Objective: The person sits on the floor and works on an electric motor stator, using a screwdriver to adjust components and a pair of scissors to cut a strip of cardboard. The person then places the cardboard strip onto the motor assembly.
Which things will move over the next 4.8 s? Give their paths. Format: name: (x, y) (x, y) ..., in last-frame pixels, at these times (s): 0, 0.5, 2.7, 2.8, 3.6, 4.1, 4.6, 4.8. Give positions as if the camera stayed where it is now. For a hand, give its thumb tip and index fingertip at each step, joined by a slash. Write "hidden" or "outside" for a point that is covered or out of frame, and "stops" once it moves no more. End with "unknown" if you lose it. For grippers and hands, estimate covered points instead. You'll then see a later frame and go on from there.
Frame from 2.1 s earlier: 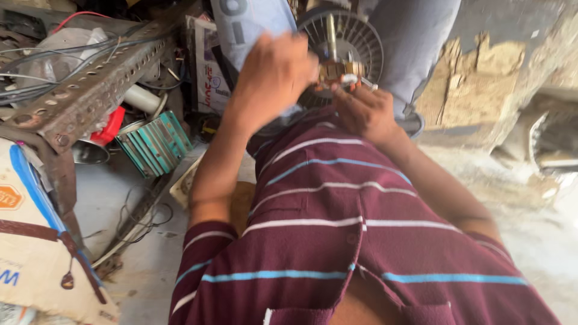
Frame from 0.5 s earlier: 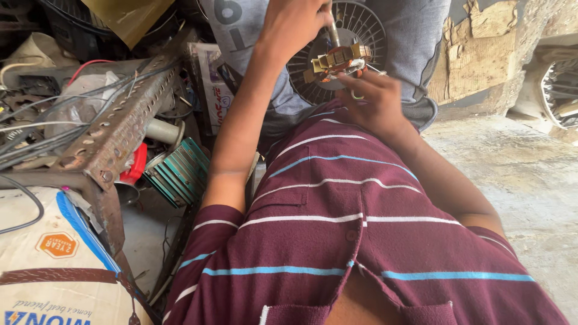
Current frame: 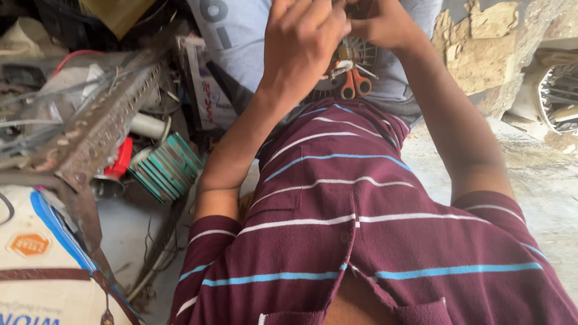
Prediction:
motor stator with metal shaft: (340, 60) (340, 60) (340, 60) (335, 52) (326, 55) (331, 50) (331, 56) (326, 51)
left hand: (340, 18)/(329, 17) (334, 53)/(327, 58) (336, 33)/(333, 31) (339, 78)/(338, 75) outside (313, 73)/(303, 74) (336, 1)/outside (339, 76)/(336, 76)
right hand: (336, 31)/(333, 11) (324, 24)/(321, 17) (337, 15)/(329, 4) (345, 24)/(340, 16) outside (334, 81)/(330, 67) outside (339, 20)/(335, 15)

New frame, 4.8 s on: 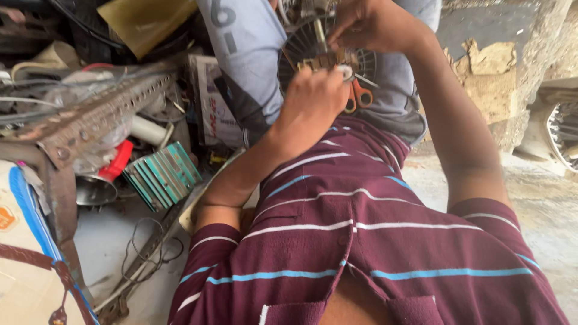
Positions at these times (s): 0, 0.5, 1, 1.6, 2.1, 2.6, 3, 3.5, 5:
thin copper winding wire: (288, 56) (316, 46) (289, 58) (317, 37) (303, 52) (290, 65) hidden hidden hidden
left hand: (340, 89)/(337, 89) (311, 26)/(304, 25) (335, 93)/(333, 94) (326, 8)/(314, 6) unknown
right hand: (340, 40)/(336, 35) (335, 96)/(335, 86) (341, 40)/(338, 33) (329, 103)/(328, 94) (337, 84)/(345, 81) (339, 35)/(338, 30) (333, 102)/(331, 83) (333, 22)/(331, 8) (324, 25)/(320, 12)

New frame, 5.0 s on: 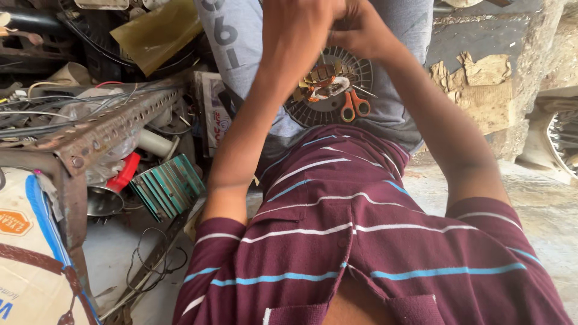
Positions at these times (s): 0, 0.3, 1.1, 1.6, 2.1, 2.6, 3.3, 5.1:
thin copper winding wire: hidden (313, 95) hidden hidden hidden (311, 113) hidden hidden
left hand: (326, 35)/(322, 37) (328, 128)/(321, 126) (331, 59)/(328, 61) (308, 72)/(299, 68) (319, 18)/(312, 23) (348, 153)/(340, 157) (324, 14)/(323, 15) (332, 43)/(328, 39)
right hand: (322, 41)/(318, 30) (343, 68)/(343, 65) (328, 44)/(322, 37) (330, 114)/(325, 93) (318, 39)/(316, 25) (341, 63)/(342, 59) (329, 36)/(326, 26) (324, 44)/(322, 35)

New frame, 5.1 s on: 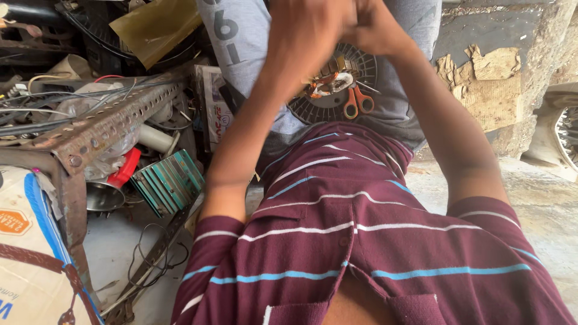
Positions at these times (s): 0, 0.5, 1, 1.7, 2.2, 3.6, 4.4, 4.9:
thin copper winding wire: hidden hidden hidden (318, 47) hidden hidden hidden (306, 58)
motor stator with metal shaft: (329, 78) (332, 77) (331, 79) (329, 74) (339, 70) (329, 78) stops
left hand: (335, 37)/(331, 33) (313, 80)/(299, 79) (337, 33)/(333, 38) (314, 22)/(309, 21) (336, 88)/(332, 90) (328, 26)/(323, 34) (313, 63)/(305, 63) (301, 39)/(292, 35)
right hand: (327, 38)/(325, 28) (333, 107)/(331, 91) (327, 29)/(324, 18) (337, 103)/(328, 88) (335, 47)/(335, 41) (322, 38)/(315, 30) (332, 106)/(329, 87) (329, 112)/(325, 91)

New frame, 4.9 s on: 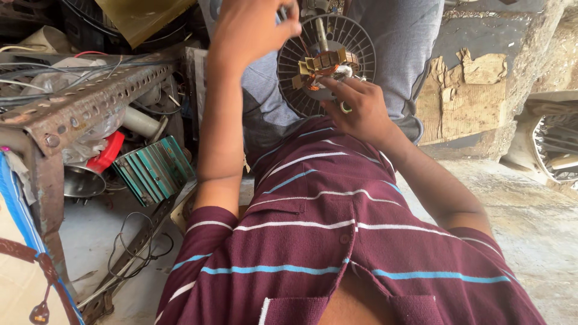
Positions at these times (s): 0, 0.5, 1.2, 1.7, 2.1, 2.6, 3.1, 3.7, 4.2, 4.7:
thin copper winding wire: (305, 47) hidden hidden (318, 40) hidden hidden hidden hidden (309, 54) (319, 40)
left hand: (301, 26)/(292, 21) (327, 13)/(324, 16) (314, 49)/(310, 41) (318, 13)/(314, 10) (332, 31)/(327, 35) (312, 62)/(304, 60) (341, 7)/(337, 13) (326, 112)/(321, 113) (309, 39)/(299, 32) unknown
right hand: (325, 104)/(322, 82) (325, 22)/(325, 15) (329, 99)/(327, 74) (328, 100)/(330, 91) (333, 25)/(329, 18) (327, 99)/(328, 79) (328, 28)/(325, 14) (335, 95)/(331, 82) (325, 103)/(324, 82) (323, 25)/(325, 16)

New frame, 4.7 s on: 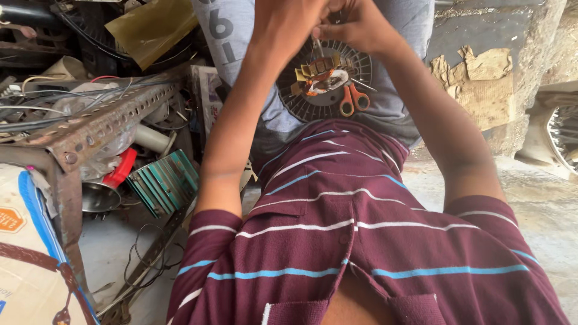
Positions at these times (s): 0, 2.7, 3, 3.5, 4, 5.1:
thin copper winding wire: (315, 50) (313, 46) (312, 89) hidden hidden (295, 77)
right hand: (318, 34)/(320, 26) (312, 29)/(303, 18) (344, 42)/(345, 36) (335, 83)/(327, 76) (337, 38)/(335, 36) (337, 41)/(335, 38)

